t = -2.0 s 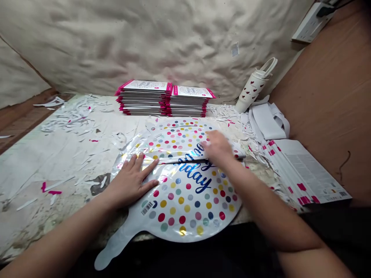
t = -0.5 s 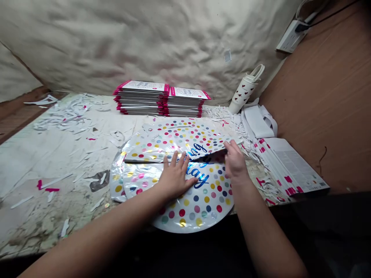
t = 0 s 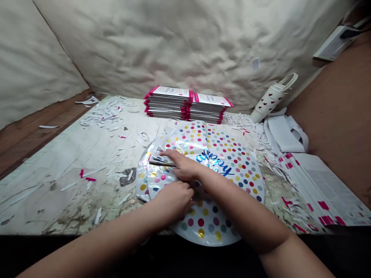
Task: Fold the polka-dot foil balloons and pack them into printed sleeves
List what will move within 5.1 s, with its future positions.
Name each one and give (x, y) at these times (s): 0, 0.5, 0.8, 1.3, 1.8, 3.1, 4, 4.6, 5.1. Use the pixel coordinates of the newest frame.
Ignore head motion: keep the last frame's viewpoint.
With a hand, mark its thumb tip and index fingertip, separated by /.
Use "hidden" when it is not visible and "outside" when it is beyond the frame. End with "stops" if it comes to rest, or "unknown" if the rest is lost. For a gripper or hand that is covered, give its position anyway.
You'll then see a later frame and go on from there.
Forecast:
polka-dot happy birthday foil balloon: (183, 144) (184, 143) (262, 89) (209, 191) (212, 187) (197, 175) (200, 184) (199, 187) (200, 187)
right hand: (176, 170)/(161, 156) (181, 148)/(179, 148) (272, 120)/(268, 110) (233, 209)/(222, 204) (245, 210)/(229, 199) (237, 209)/(224, 206) (234, 199)/(230, 180) (226, 190)/(219, 175) (231, 207)/(220, 208)

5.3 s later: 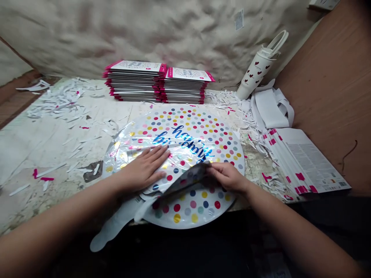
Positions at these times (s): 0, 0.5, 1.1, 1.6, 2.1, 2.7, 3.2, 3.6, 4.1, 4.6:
polka-dot happy birthday foil balloon: (171, 168) (162, 160) (166, 162) (204, 191) (204, 164) (201, 163) (197, 164) (208, 157) (220, 149) (219, 134)
white and pink printed sleeve: (311, 160) (311, 160) (311, 160) (311, 160) (311, 160) (311, 160) (318, 155) (206, 161) (211, 173) (199, 192)
left hand: (167, 173)/(173, 154) (176, 199)/(179, 174) (177, 203)/(178, 174) (187, 195)/(203, 185) (193, 169)/(186, 178) (190, 164)/(183, 165) (188, 157)/(190, 153) unknown
right hand: (207, 169)/(204, 178) (197, 146)/(199, 151) (198, 168)/(192, 164) (223, 190)/(226, 170) (220, 162)/(219, 169) (195, 170)/(194, 153) (297, 155)/(301, 151) (199, 185)/(193, 178) (221, 151)/(220, 148) (227, 137)/(227, 134)

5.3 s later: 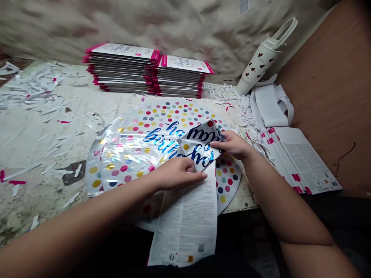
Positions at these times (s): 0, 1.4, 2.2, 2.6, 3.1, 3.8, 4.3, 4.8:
white and pink printed sleeve: (187, 212) (184, 193) (203, 211) (202, 208) (201, 169) (186, 174) (189, 164) (185, 163)
left hand: (206, 175)/(190, 177) (176, 170)/(150, 133) (182, 181)/(178, 198) (183, 181)/(180, 199) (193, 195)/(185, 175) (177, 217)/(185, 208) (173, 186)/(169, 180) (171, 185)/(172, 187)
right hand: (211, 146)/(212, 145) (208, 174)/(202, 154) (191, 174)/(186, 178) (206, 165)/(200, 165) (212, 198)/(206, 171) (204, 216)/(197, 206) (204, 199)/(187, 187) (185, 203)/(178, 195)

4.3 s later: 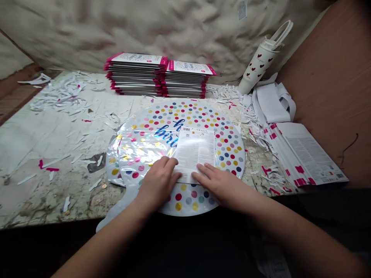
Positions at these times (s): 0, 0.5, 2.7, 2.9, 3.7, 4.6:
polka-dot happy birthday foil balloon: (171, 151) (171, 151) (171, 151) (171, 151) (177, 159) (170, 164)
white and pink printed sleeve: (195, 156) (192, 153) (182, 66) stops
right hand: (209, 187)/(193, 176) (192, 185)/(186, 178) (211, 50)/(200, 65) (194, 85)/(194, 85) (175, 194)/(179, 198) (162, 212)/(163, 208)

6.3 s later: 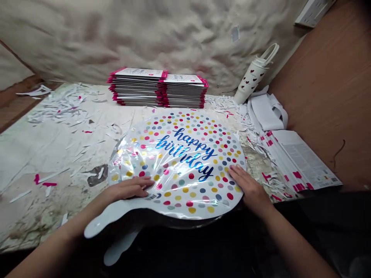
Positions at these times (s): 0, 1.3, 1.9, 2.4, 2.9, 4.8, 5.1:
polka-dot happy birthday foil balloon: (183, 164) (187, 139) (159, 138) (154, 134) hidden (180, 174) (184, 176)
right hand: (241, 185)/(229, 171) (225, 160)/(225, 149) (165, 130)/(170, 108) (152, 160)/(147, 150) unknown

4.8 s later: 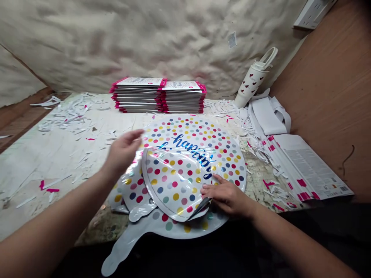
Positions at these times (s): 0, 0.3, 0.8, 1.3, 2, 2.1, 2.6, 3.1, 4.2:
polka-dot happy birthday foil balloon: (177, 181) (182, 183) (178, 172) (174, 173) (197, 185) (204, 202) (205, 176) (201, 175) (205, 211)
white and pink printed sleeve: (311, 166) (311, 166) (311, 166) (311, 166) (311, 166) (311, 166) (311, 166) (311, 166) (220, 163)
left hand: (149, 143)/(155, 139) (206, 178)/(213, 165) (151, 173)/(155, 158) (187, 210)/(187, 182) (182, 193)/(192, 178) (187, 198)/(201, 188) (190, 187)/(188, 195) (187, 174)/(185, 177) (180, 192)/(192, 182)
right hand: (213, 199)/(203, 200) (216, 199)/(208, 199) (210, 159)/(214, 168) (195, 169)/(195, 153) (216, 192)/(219, 170) (221, 194)/(223, 170) (217, 183)/(216, 190) (198, 178)/(199, 161) (212, 169)/(211, 170)

